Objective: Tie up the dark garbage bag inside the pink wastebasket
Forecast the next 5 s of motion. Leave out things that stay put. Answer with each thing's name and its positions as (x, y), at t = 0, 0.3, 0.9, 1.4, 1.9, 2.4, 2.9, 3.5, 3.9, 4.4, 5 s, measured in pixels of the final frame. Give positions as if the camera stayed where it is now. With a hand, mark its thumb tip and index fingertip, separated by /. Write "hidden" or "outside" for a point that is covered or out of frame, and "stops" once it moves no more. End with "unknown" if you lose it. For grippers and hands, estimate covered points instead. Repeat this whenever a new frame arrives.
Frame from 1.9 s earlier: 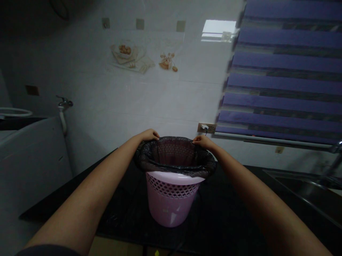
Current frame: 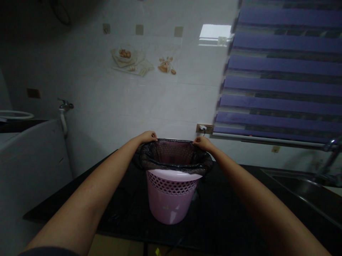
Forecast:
left hand: (157, 141)/(156, 140) (157, 140)/(155, 140) (159, 138)/(156, 140) (155, 139)/(153, 141) (147, 143)/(145, 144) (142, 148)/(140, 155) (134, 151)/(134, 152) (131, 146)/(131, 146) (130, 144)/(130, 144) (128, 146)/(127, 143) (127, 141)/(126, 139)
right hand: (194, 143)/(194, 144) (195, 143)/(194, 143) (195, 142)/(197, 146) (198, 142)/(198, 147) (206, 147)/(202, 150) (205, 163)/(201, 169) (205, 165)/(205, 169) (211, 161)/(213, 166) (214, 161)/(216, 165) (219, 158)/(221, 160) (222, 151)/(222, 155)

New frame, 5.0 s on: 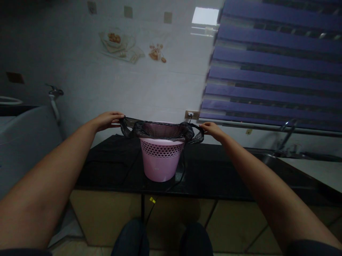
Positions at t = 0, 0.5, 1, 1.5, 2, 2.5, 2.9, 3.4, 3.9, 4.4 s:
black plastic garbage bag: (162, 131) (161, 131) (161, 131) (162, 130) (163, 129) (163, 128) (163, 127) (163, 126) stops
left hand: (125, 117)/(124, 116) (123, 114)/(122, 115) (122, 111)/(120, 112) (122, 109)/(121, 108) (126, 107)/(125, 105) (126, 103)/(124, 101) (122, 99)/(121, 98) (121, 97)/(119, 96) (119, 95)/(118, 94) (119, 93)/(117, 92)
right hand: (199, 125)/(198, 128) (201, 126)/(200, 126) (204, 124)/(204, 122) (205, 120)/(205, 119) unknown

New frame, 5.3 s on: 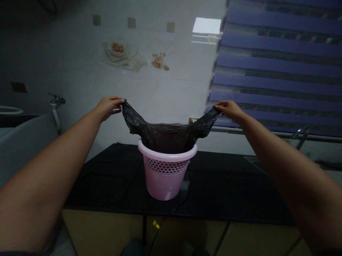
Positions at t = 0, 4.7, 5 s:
left hand: (125, 102)/(124, 101) (164, 129)/(164, 127) (164, 129)/(163, 129)
right hand: (214, 107)/(212, 108) (173, 129)/(174, 123) (173, 131)/(174, 127)

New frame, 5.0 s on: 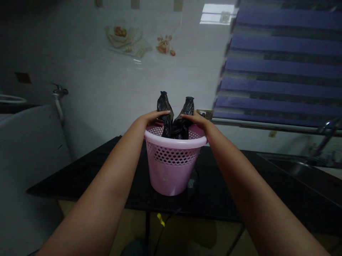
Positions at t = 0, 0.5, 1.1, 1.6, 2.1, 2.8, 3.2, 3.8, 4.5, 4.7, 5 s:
left hand: (171, 113)/(170, 114) (171, 113)/(170, 115) (171, 115)/(170, 116) (171, 116)/(170, 116) (171, 116)/(170, 118) (170, 116)/(170, 118) (170, 117)/(170, 118) (169, 118)/(169, 119) (167, 120)/(167, 118) stops
right hand: (181, 116)/(182, 113) (181, 117)/(180, 116) (181, 117)/(181, 118) (181, 118)/(181, 119) (182, 118)/(182, 118) (182, 120)/(182, 118) stops

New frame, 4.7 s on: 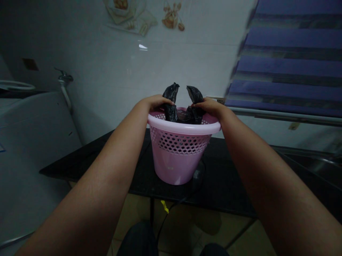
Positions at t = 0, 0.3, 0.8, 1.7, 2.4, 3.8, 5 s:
right hand: (192, 107)/(191, 106) (192, 107)/(191, 106) (192, 107)/(191, 106) (194, 100)/(194, 101) (192, 104)/(194, 105) (195, 104)/(191, 103) (193, 108)/(191, 109)

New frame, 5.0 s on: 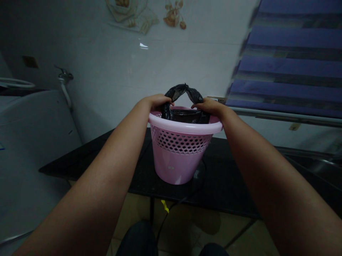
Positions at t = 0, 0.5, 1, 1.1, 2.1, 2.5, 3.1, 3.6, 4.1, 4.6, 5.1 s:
left hand: (172, 105)/(176, 105) (172, 105)/(175, 106) (172, 106)/(176, 107) (172, 106)/(176, 106) (171, 112)/(176, 110) (174, 109)/(176, 109) (175, 104)/(175, 107) (175, 106)/(176, 106) (173, 95)/(174, 96) stops
right hand: (194, 108)/(192, 108) (193, 108)/(192, 108) (193, 109)/(193, 108) (193, 109)/(192, 108) (194, 95)/(195, 95) (192, 95)/(201, 100) (192, 98)/(199, 103) (190, 109)/(194, 111) (190, 112)/(192, 114) stops

